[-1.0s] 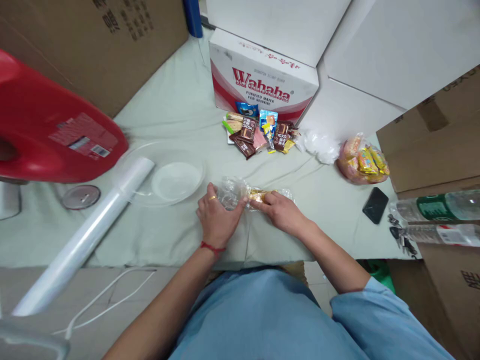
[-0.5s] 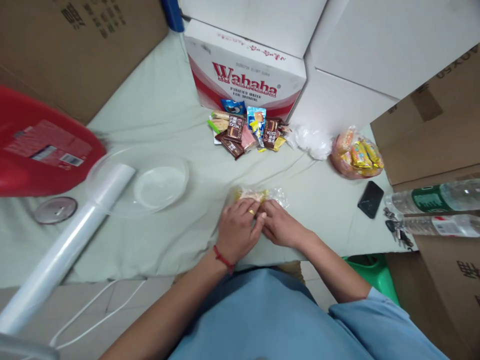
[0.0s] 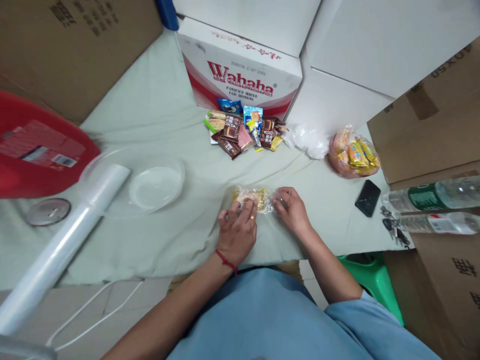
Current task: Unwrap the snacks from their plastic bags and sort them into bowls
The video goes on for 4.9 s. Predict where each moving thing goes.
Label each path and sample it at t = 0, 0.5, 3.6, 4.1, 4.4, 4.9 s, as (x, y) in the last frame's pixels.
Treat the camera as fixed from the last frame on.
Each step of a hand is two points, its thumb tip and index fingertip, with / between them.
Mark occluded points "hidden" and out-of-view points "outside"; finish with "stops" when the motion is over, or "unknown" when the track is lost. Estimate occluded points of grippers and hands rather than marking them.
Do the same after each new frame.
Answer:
yellow snack in plastic wrap: (252, 198) (233, 195) hidden hidden hidden hidden
clear plastic bowl: (140, 183) (140, 183) (140, 183) (202, 173) (207, 158) (209, 164)
clear plastic wrap sheet: hidden hidden hidden (297, 135) (301, 158) (272, 196)
left hand: (252, 217)/(257, 201) (239, 233)/(248, 223) unknown
right hand: (275, 198)/(274, 196) (228, 201)/(236, 195) (350, 173)/(344, 171) (294, 145)/(289, 144) (305, 163)/(305, 166) (281, 206)/(275, 205)

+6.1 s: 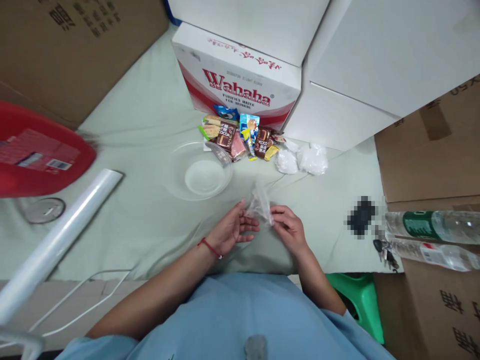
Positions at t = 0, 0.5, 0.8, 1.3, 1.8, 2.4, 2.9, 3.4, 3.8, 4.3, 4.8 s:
clear plastic wrap sheet: (259, 203) (264, 211) (255, 213) (246, 212) (253, 207) (255, 207) (261, 207) (261, 209) (261, 208) (248, 214) (238, 231)
left hand: (247, 200)/(253, 216) (261, 218)/(248, 216) (249, 213)/(238, 214) (237, 214)/(228, 214) (226, 221)/(212, 207) (238, 228)/(240, 230) (250, 239)/(254, 228) (246, 231)/(248, 233) (238, 218)/(238, 224) (219, 219)/(214, 226) (166, 253)/(168, 251)
right hand: (271, 222)/(266, 223) (280, 211)/(280, 202) (269, 204)/(267, 205) (261, 210)/(262, 211) (306, 194)/(307, 193) (298, 219)/(295, 223) (272, 223)/(273, 229) (275, 225)/(277, 229) (269, 225)/(274, 216) (270, 217)/(273, 214) (284, 229)/(282, 227)

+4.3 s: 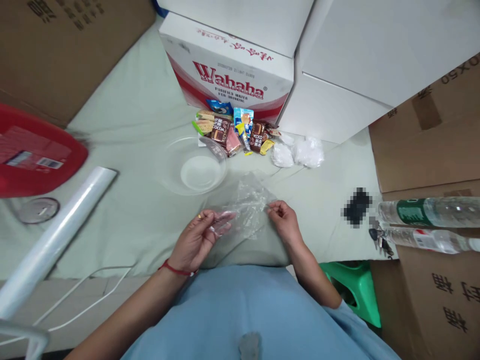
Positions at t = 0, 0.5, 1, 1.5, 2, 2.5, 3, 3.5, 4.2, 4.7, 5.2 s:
clear plastic bowl: (195, 167) (195, 167) (195, 167) (195, 167) (195, 167) (185, 172) (158, 178) stops
clear plastic wrap sheet: (246, 207) (236, 223) (249, 219) (253, 217) (256, 218) (248, 221) (248, 218) (251, 213) (244, 213) (244, 223) (243, 214)
pink snack packet: (233, 141) (233, 141) (233, 141) (233, 141) (233, 141) (233, 141) (234, 142) (266, 172) (253, 212) stops
crumpled plastic wrap ball: (283, 155) (283, 155) (283, 155) (283, 155) (290, 152) (297, 150) stops
left hand: (217, 212)/(212, 220) (165, 246)/(167, 245) (241, 207)/(247, 196) (236, 209)/(236, 190) (235, 216)/(233, 194) (234, 215)/(232, 195) (235, 215)/(234, 194) (235, 213)/(230, 191) (223, 218)/(225, 197) stops
right hand: (268, 210)/(271, 207) (282, 221)/(280, 219) (290, 235)/(286, 218) (290, 203)/(287, 206) (286, 160)/(279, 158) (200, 153)/(206, 148) (234, 149)/(239, 140) (273, 170)/(273, 171) (258, 219)/(249, 204) (211, 169)/(201, 161) (220, 141)/(216, 126)

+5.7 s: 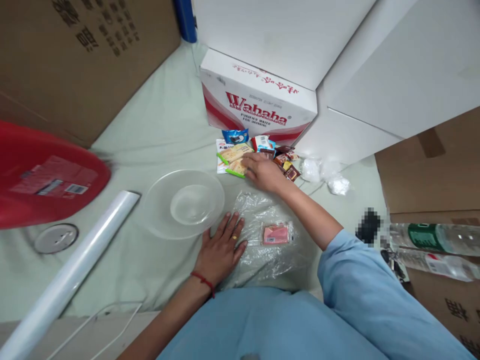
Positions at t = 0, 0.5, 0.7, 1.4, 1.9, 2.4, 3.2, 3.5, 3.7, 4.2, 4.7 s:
pink snack packet: (275, 234) (275, 234) (275, 234) (275, 234) (275, 234) (275, 234) (281, 236) (310, 240) (335, 261) (312, 301) (289, 253)
red snack packet: hidden hidden (294, 158) (296, 167) (292, 178) (294, 235) (283, 233) (314, 239) (340, 261) (315, 298) (293, 253)
brown cocoa packet: (289, 171) (289, 171) (287, 179) (278, 178) stops
right hand: (249, 170)/(241, 162) (261, 177)/(259, 167) (289, 180)/(290, 173) (307, 165)/(302, 162) (293, 185)/(290, 172) (295, 231)/(282, 228) (281, 242)/(279, 222) (311, 247)/(312, 229) (332, 259)/(329, 246) (316, 307)/(303, 294) (292, 258)/(282, 239)

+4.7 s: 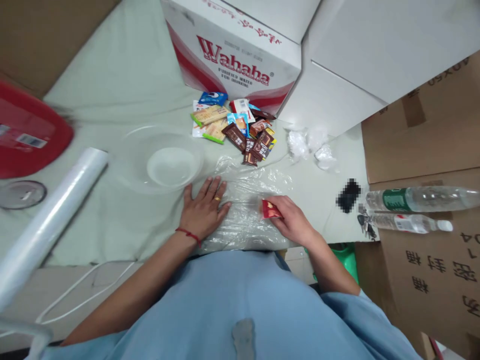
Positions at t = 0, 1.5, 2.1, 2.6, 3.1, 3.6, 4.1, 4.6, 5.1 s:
clear plastic wrap sheet: (247, 206) (244, 204) (244, 205) (244, 205) (245, 206) (246, 192) stops
red snack packet: (271, 209) (242, 200) (246, 201) (252, 200) stops
left hand: (228, 203)/(228, 181) (224, 203)/(223, 180) (211, 203)/(208, 179) (204, 204)/(207, 185) (190, 227)/(218, 211) (214, 195)/(209, 203) (209, 186)/(207, 196) (201, 176)/(198, 177) (236, 210)/(245, 199)
right hand: (271, 215)/(262, 198) (244, 209)/(236, 194) (245, 211)/(243, 195) (262, 243)/(262, 223) (271, 236)/(268, 236) (275, 198)/(276, 202) (276, 197)/(276, 201) (282, 186)/(280, 189) (251, 193)/(250, 196)

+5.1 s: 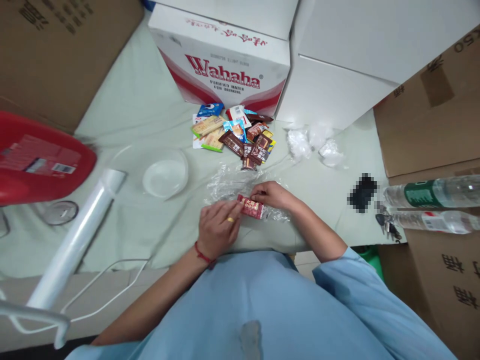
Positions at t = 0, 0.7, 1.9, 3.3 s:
clear plastic wrap sheet: (246, 195) (243, 194) (253, 206) (238, 200)
red snack packet: (251, 207) (251, 204) (247, 203) (236, 200)
left hand: (235, 217)/(244, 204) (246, 212)/(253, 205) (248, 215)/(253, 213) (215, 230)/(226, 220)
right hand: (252, 198)/(252, 201) (253, 190)/(248, 190) (246, 215)/(235, 210) (228, 207)/(239, 199)

